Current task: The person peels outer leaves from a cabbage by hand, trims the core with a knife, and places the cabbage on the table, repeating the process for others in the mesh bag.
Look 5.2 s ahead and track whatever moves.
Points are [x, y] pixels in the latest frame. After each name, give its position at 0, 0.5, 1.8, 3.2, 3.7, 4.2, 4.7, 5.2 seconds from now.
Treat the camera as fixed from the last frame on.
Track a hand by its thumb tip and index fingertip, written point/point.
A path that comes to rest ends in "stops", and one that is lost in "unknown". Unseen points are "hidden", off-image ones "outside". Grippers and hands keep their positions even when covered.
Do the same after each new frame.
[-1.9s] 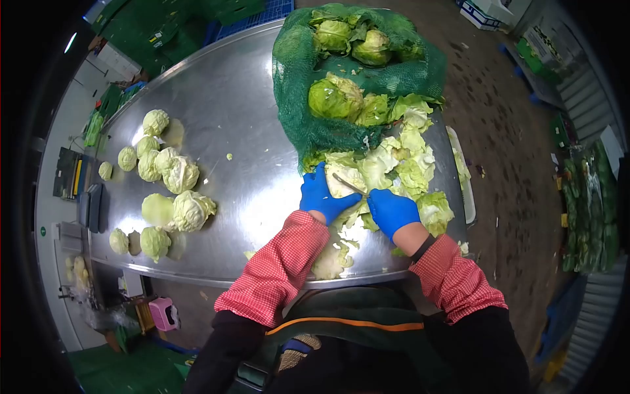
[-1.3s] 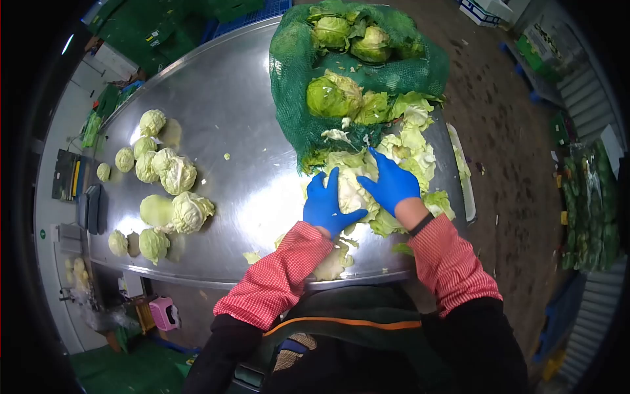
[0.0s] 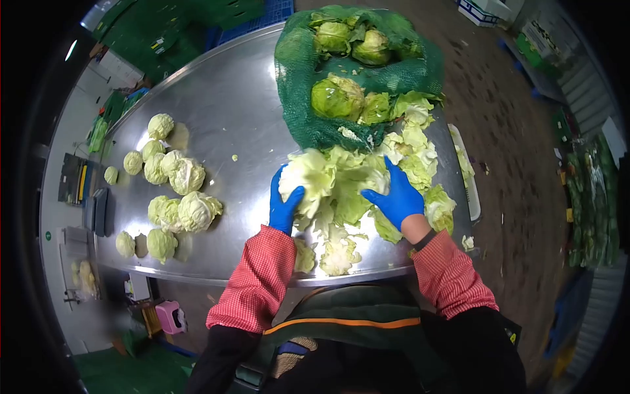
knife with curved blade: hidden [364, 164] hidden [364, 157] [352, 186] [334, 153] [325, 167] hidden
pale green cabbage: [306, 182] [308, 187] [324, 197] [315, 198] [324, 210] [316, 185] [309, 200] [220, 214]
left hand: [302, 189]/[285, 167] [289, 188]/[288, 174] [316, 197]/[300, 192] [292, 209]/[294, 174] [312, 222]/[302, 179] [272, 187]/[314, 177] [293, 212]/[288, 194] [231, 225]/[204, 203]
right hand: [367, 192]/[386, 160] [359, 195]/[366, 177] [358, 209]/[358, 181] [359, 180]/[361, 175] [354, 205]/[341, 204] [337, 208]/[349, 159] [317, 191]/[326, 173] [270, 239]/[271, 210]

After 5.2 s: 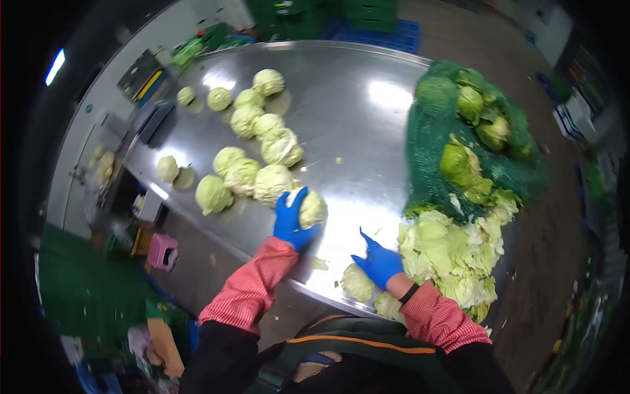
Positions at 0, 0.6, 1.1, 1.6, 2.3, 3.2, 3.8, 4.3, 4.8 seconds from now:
knife with curved blade: hidden hidden [472, 196] [473, 214] [442, 253] [444, 252] hidden hidden [445, 258]
pale green cabbage: [307, 208] [284, 161] stops
green cabbage with browned top: [460, 164] [460, 164] [461, 167] [457, 216] [435, 242] [446, 244] [444, 245] [444, 250] [435, 267]
pile of loose cabbage leaves: [449, 256] [485, 251] stops
left hand: [319, 226]/[304, 191] [413, 164]/[409, 137] [466, 149]/[450, 140] [456, 237]/[447, 184] [432, 254]/[422, 210] [445, 255]/[439, 209] [448, 252]/[438, 210] [444, 257]/[438, 216] [422, 283]/[433, 238]
right hand: [353, 259]/[364, 233] [460, 261]/[465, 255] [476, 174]/[463, 180] [471, 234]/[468, 222] [452, 259]/[450, 259] [449, 262]/[448, 259] [446, 262]/[446, 260] [446, 267]/[444, 264] [446, 277]/[442, 280]

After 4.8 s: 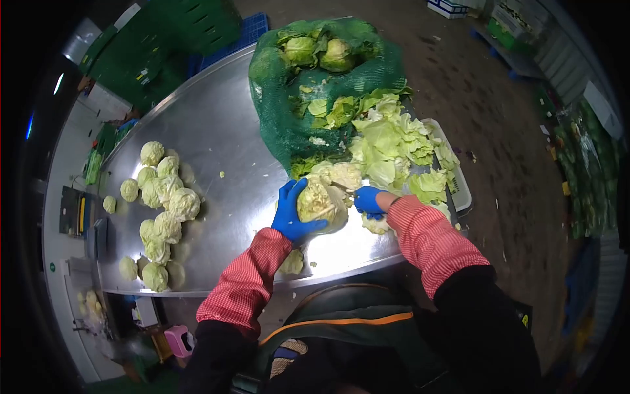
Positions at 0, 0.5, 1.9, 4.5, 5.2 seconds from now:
knife with curved blade: [345, 189] [336, 179] hidden hidden [358, 176]
green cabbage with browned top: [320, 204] [296, 225] [289, 215] [319, 209] [327, 209]
left hand: [324, 225]/[304, 182] [283, 221]/[274, 205] [279, 211]/[264, 193] [321, 219]/[301, 191] [330, 201]/[321, 184]
right hand: [359, 204]/[359, 210] [342, 191]/[348, 192] [343, 195]/[351, 182] [372, 191]/[379, 178] [352, 210]/[365, 199]

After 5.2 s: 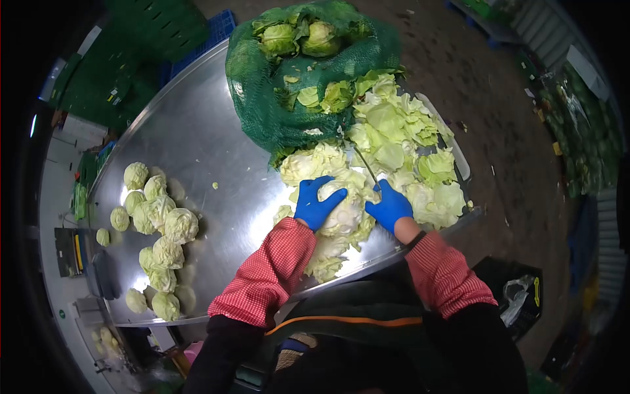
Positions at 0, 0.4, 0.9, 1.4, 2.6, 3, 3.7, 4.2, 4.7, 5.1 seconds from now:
knife with curved blade: [367, 166] [360, 170] [350, 175] [339, 180] [350, 140] [348, 145] [345, 157] [333, 179] [351, 157] [318, 166]
green cabbage with browned top: [341, 207] [326, 222] [328, 230] [320, 205] [338, 176] [309, 184] [310, 178] [320, 192] [325, 193] [310, 209]
left hand: [344, 199]/[330, 181] [326, 223]/[300, 203] [334, 250]/[319, 212] [293, 208]/[307, 205] [350, 200]/[319, 157] [296, 185]/[286, 167] [274, 195]/[282, 176] [333, 205]/[297, 169] [341, 205]/[303, 170] [317, 226]/[286, 191]
right hand: [367, 204]/[377, 190] [341, 197]/[356, 176] [324, 190]/[329, 170] [335, 208]/[350, 182] [350, 166]/[362, 152] [372, 168]/[378, 159] [337, 185]/[338, 161] [351, 199]/[353, 191] [355, 176]/[360, 172] [323, 189]/[328, 176]

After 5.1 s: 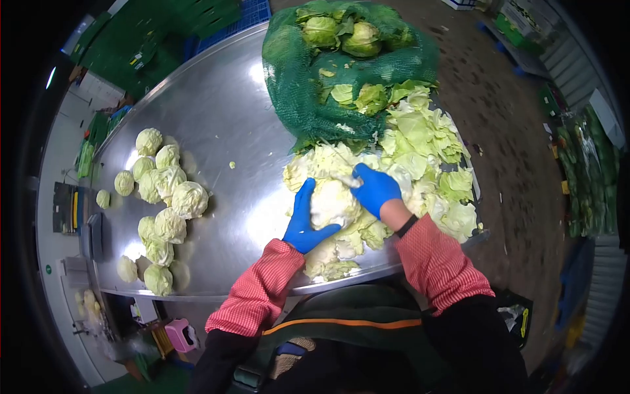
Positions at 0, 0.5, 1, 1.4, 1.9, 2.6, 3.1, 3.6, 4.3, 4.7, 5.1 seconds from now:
knife with curved blade: [348, 164] [343, 183] [339, 202] [349, 184] [362, 159] [349, 172] [330, 190] [338, 185] [341, 193] [348, 164] [351, 179]
green cabbage with browned top: [333, 205] [322, 216] [327, 210] [321, 209] [321, 232] [322, 211] [303, 226] [312, 217] [328, 203] [326, 210] [322, 218]
left hand: [337, 223]/[311, 183] [321, 214]/[300, 190] [323, 204]/[299, 184] [331, 220]/[302, 185] [320, 254]/[302, 193] [280, 194]/[323, 192] [265, 204]/[309, 197] [304, 241]/[285, 200] [337, 205]/[305, 176] [338, 224]/[307, 180] [323, 232]/[296, 191]
right hand: [349, 187]/[355, 175] [358, 187]/[376, 167] [346, 231]/[356, 196] [368, 212]/[374, 199] [362, 185]/[366, 181] [348, 205]/[351, 187] [337, 219]/[331, 204] [333, 215]/[337, 203] [358, 207]/[363, 205] [341, 192]/[354, 177] [352, 187]/[360, 179]

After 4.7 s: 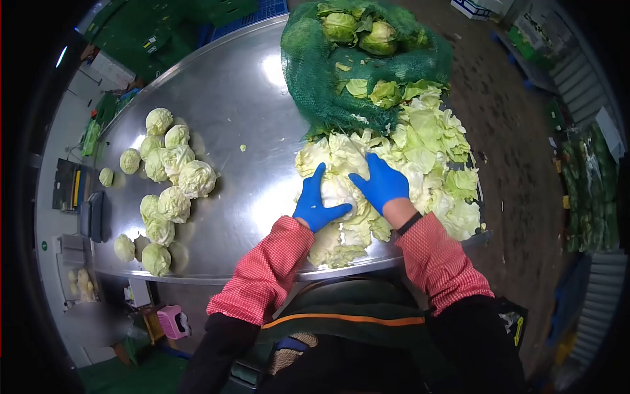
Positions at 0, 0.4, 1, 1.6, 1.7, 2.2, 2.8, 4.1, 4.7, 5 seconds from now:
knife with curved blade: [361, 151] [362, 167] [316, 142] [336, 155] [329, 163] [298, 248] [392, 214] [375, 77] [357, 67] [414, 93]
green cabbage with browned top: [338, 194] [332, 201] [315, 190] [310, 180] [309, 185] [215, 206] [184, 236] stops
yellowish cabbage with brown spots: hidden hidden hidden hidden hidden hidden hidden [335, 71] [337, 74] [387, 86]
green mesh bag of cabbages: [361, 68] [361, 68] [361, 68] [361, 68] [361, 68] [361, 68] [361, 68] [349, 74] [363, 52] [363, 52]
pile of loose cabbage leaves: [418, 163] [418, 163] [418, 163] [418, 163] [418, 163] [418, 163] [451, 155] [438, 109] stops
left hand: [347, 209]/[320, 165] [332, 216]/[309, 174] [292, 187]/[298, 164] [278, 173]/[304, 160] [270, 177]/[301, 168] [220, 216]/[238, 208] [406, 144]/[376, 123] [252, 103]/[242, 104] [319, 85]/[307, 82] [381, 111]/[344, 80]
right hand: [353, 177]/[367, 165] [363, 176]/[371, 169] [318, 191]/[339, 147] [327, 194]/[342, 161] [328, 197]/[338, 174] [319, 265]/[314, 226] [410, 228]/[405, 206] [375, 80]/[372, 74] [354, 77]/[360, 75] [411, 111]/[402, 108]

